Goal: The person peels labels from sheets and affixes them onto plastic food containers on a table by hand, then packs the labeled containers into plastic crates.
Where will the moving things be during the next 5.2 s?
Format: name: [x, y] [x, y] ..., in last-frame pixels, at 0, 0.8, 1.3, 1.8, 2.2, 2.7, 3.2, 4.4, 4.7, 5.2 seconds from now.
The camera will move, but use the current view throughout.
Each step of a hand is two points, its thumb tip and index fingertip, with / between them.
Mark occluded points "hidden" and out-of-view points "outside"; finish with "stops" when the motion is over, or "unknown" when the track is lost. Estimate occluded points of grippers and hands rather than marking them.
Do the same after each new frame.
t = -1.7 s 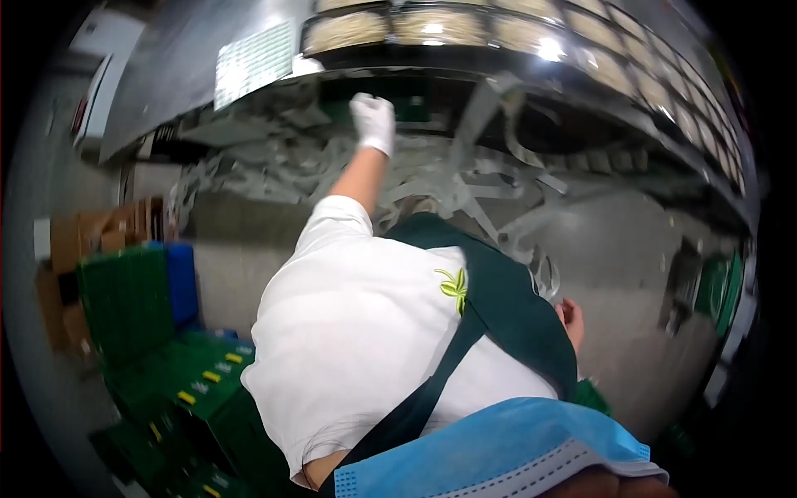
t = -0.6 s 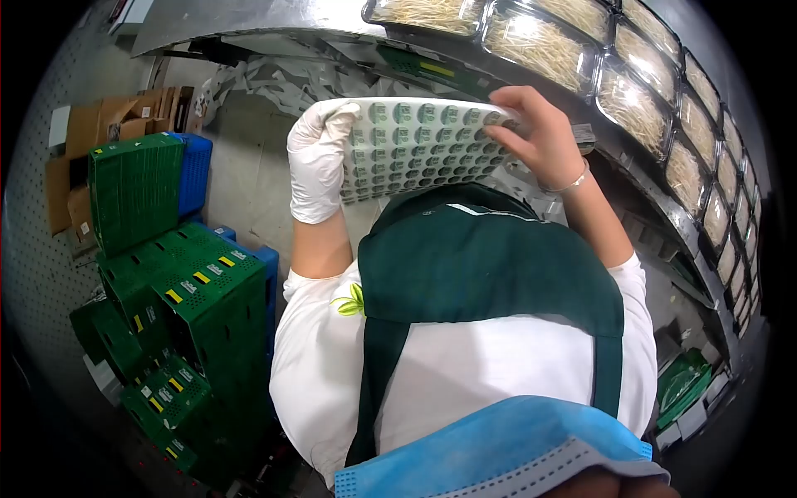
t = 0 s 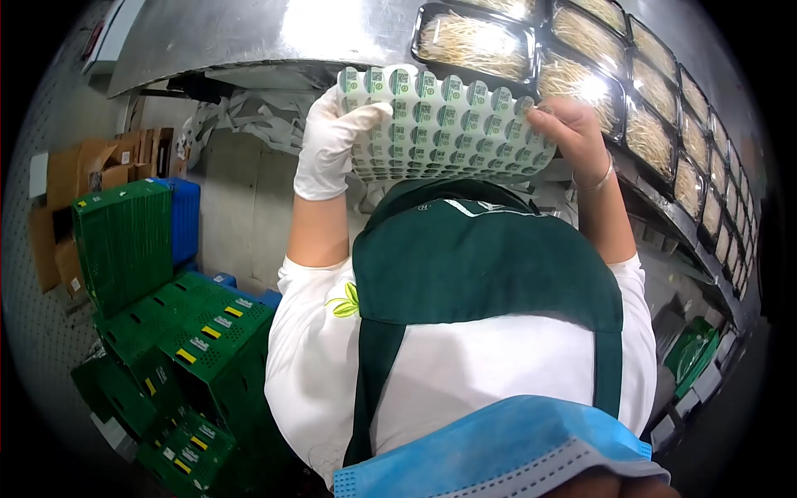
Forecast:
sheet of round green stickers: [445, 126] [383, 109] [381, 127] [375, 117] [376, 113] [394, 113] [490, 74] [492, 120] [487, 128] [509, 136]
left hand: [381, 98]/[383, 89] [342, 98]/[349, 93] [325, 117]/[329, 111] [322, 112]/[327, 106] [321, 115]/[325, 106] [324, 114]/[329, 104] [436, 48]/[443, 36] [427, 81]/[439, 90] [419, 85]/[429, 90] [453, 85]/[462, 91]
right hand: [528, 118]/[532, 124] [448, 96]/[434, 88] [439, 39]/[447, 1] outside outside outside/[585, 2] [539, 13]/outside [579, 27]/[591, 6] [585, 81]/[602, 58] [658, 139]/[672, 134]

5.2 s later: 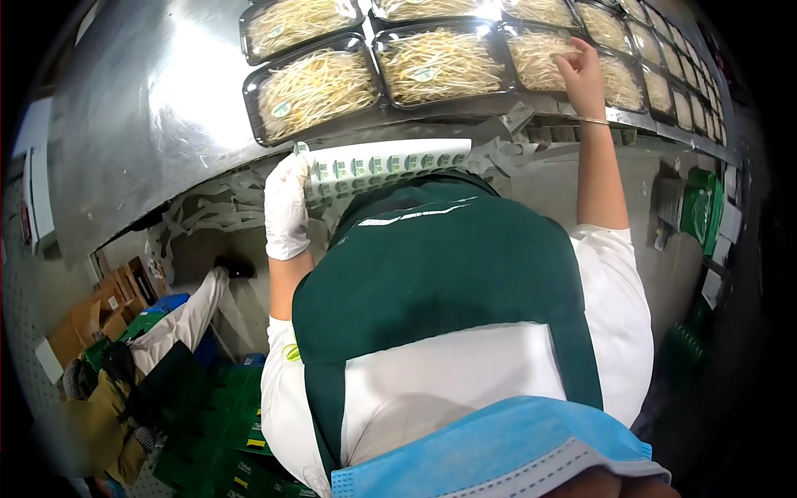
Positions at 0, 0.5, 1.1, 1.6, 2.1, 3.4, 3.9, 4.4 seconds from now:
sheet of round green stickers: [385, 166] [465, 133] [484, 148] [487, 161] [476, 190] [530, 167] [522, 164] [576, 185]
left hand: [302, 159]/[316, 155] [391, 105]/[405, 110] [450, 126]/[447, 115] [447, 189]/[438, 166] [413, 209]/[411, 203] [466, 181]/[458, 176] [471, 181]/[463, 175] [523, 171]/[523, 171]
right hand: [555, 57]/[569, 41] [550, 8]/[553, 10] [462, 120]/[467, 102] outside [530, 75]/[511, 50] [552, 150]/[552, 134] [536, 145]/[533, 134] [608, 158]/[612, 155]

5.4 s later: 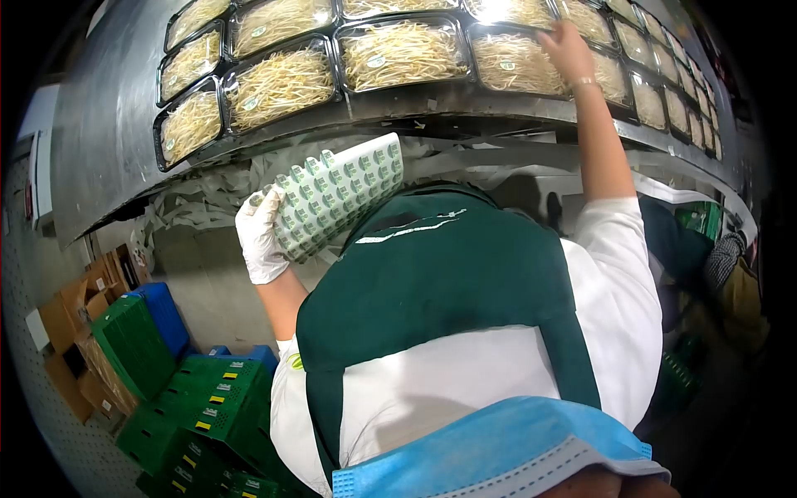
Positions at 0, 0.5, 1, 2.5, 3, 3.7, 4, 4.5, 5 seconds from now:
sheet of round green stickers: [335, 193] [334, 190] [327, 186] [401, 206] [527, 145] [529, 131] [508, 143] [503, 153] [521, 153]
left hand: [274, 193]/[276, 189] [274, 195]/[276, 191] [271, 200]/[271, 197] [356, 174]/[361, 167] [482, 112]/[486, 111] [474, 106]/[474, 104] [447, 123]/[450, 120] [447, 131]/[450, 128] [472, 122]/[475, 125]
right hand: [533, 33]/[552, 25] outside outside [396, 159]/[381, 137] [516, 109]/[510, 97] [558, 21]/[560, 25] [569, 25]/[577, 21] [564, 75]/[573, 70] [632, 109]/[635, 98]

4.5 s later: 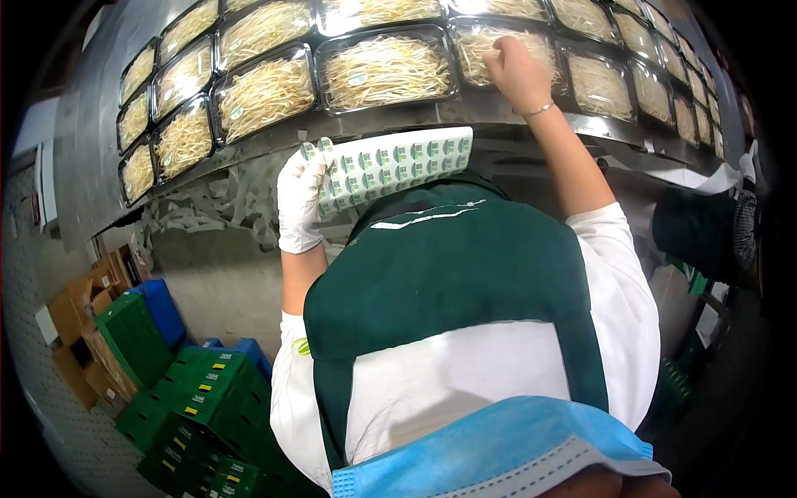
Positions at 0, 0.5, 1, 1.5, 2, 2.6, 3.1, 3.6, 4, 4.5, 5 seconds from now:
sheet of round green stickers: [391, 166] [416, 161] [436, 148] [459, 150] [506, 173] [550, 116] [546, 117] [544, 172] [563, 183] [602, 154] [581, 130]
left hand: [320, 156]/[328, 150] [345, 141]/[354, 141] [369, 127]/[375, 127] [425, 127]/[426, 122] [470, 176]/[470, 162] [522, 115]/[509, 95] [509, 119]/[504, 108] [473, 169]/[476, 159] [503, 181]/[498, 169] [545, 124]/[542, 124] [534, 101]/[532, 94]
right hand: [484, 58]/[500, 49] [593, 88]/[598, 75] [577, 9]/outside [483, 72]/[470, 49] [547, 23]/[542, 9] outside [629, 3]/[636, 4] [588, 134]/[579, 106] [608, 138]/[603, 133] [623, 118]/[621, 99] [641, 22]/[638, 22]

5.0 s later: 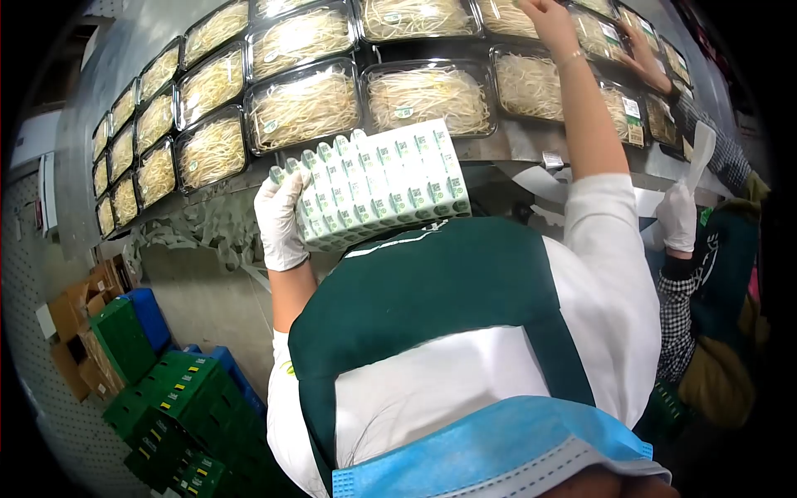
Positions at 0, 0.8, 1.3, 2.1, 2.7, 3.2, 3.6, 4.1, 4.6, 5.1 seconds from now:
sheet of round green stickers: [377, 184] [351, 196] [330, 200] [576, 374] [618, 377] [625, 353] [634, 326] [641, 325] [646, 268] [624, 270]
left hand: [296, 175]/[299, 167] [273, 190]/[272, 183] [283, 186]/[284, 186] [588, 361]/[590, 354] [637, 365]/[637, 363] [640, 341]/[639, 338] [636, 315]/[636, 310] [630, 336]/[634, 330] [637, 285]/[639, 280] [614, 288]/[613, 283]
right hand: [518, 4]/[524, 5] [530, 77]/[537, 66] [490, 312]/[499, 301] [582, 387]/[589, 382] [607, 396]/[607, 396] [599, 399]/[605, 405] [658, 330]/[669, 320] [675, 266]/[682, 244] [639, 160]/[637, 134] [622, 157]/[621, 143]

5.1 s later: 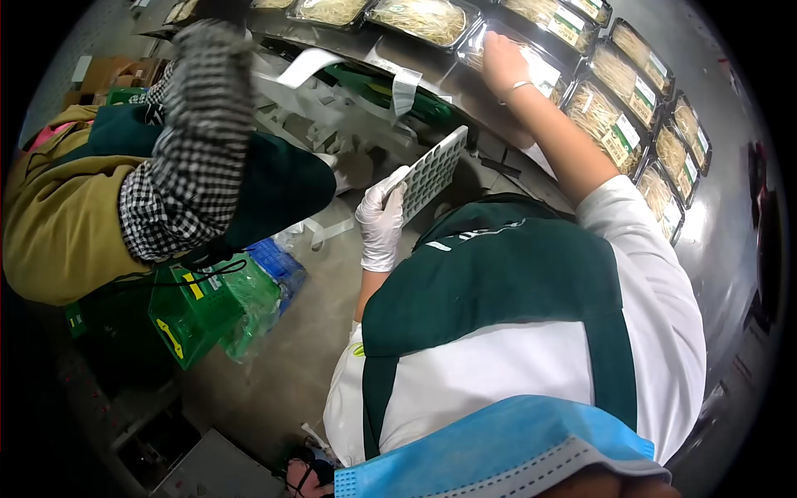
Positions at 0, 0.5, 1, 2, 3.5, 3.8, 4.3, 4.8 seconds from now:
sheet of round green stickers: [430, 176] [440, 162] [443, 162] [470, 154] [471, 144] [479, 161] [484, 173] [510, 174]
left hand: [402, 187]/[399, 173] [397, 174]/[398, 161] [398, 162]/[399, 155] [430, 129]/[437, 125] [407, 129]/[411, 127] [418, 142]/[422, 140] [425, 153]/[430, 147] [458, 146]/[463, 146]
right hand: [483, 53]/[488, 43] [532, 0]/outside [496, 70]/[492, 42] [469, 125]/[462, 113] [638, 35]/[654, 30] [652, 55]/[666, 55] [623, 70]/[644, 66] [589, 113]/[606, 120]

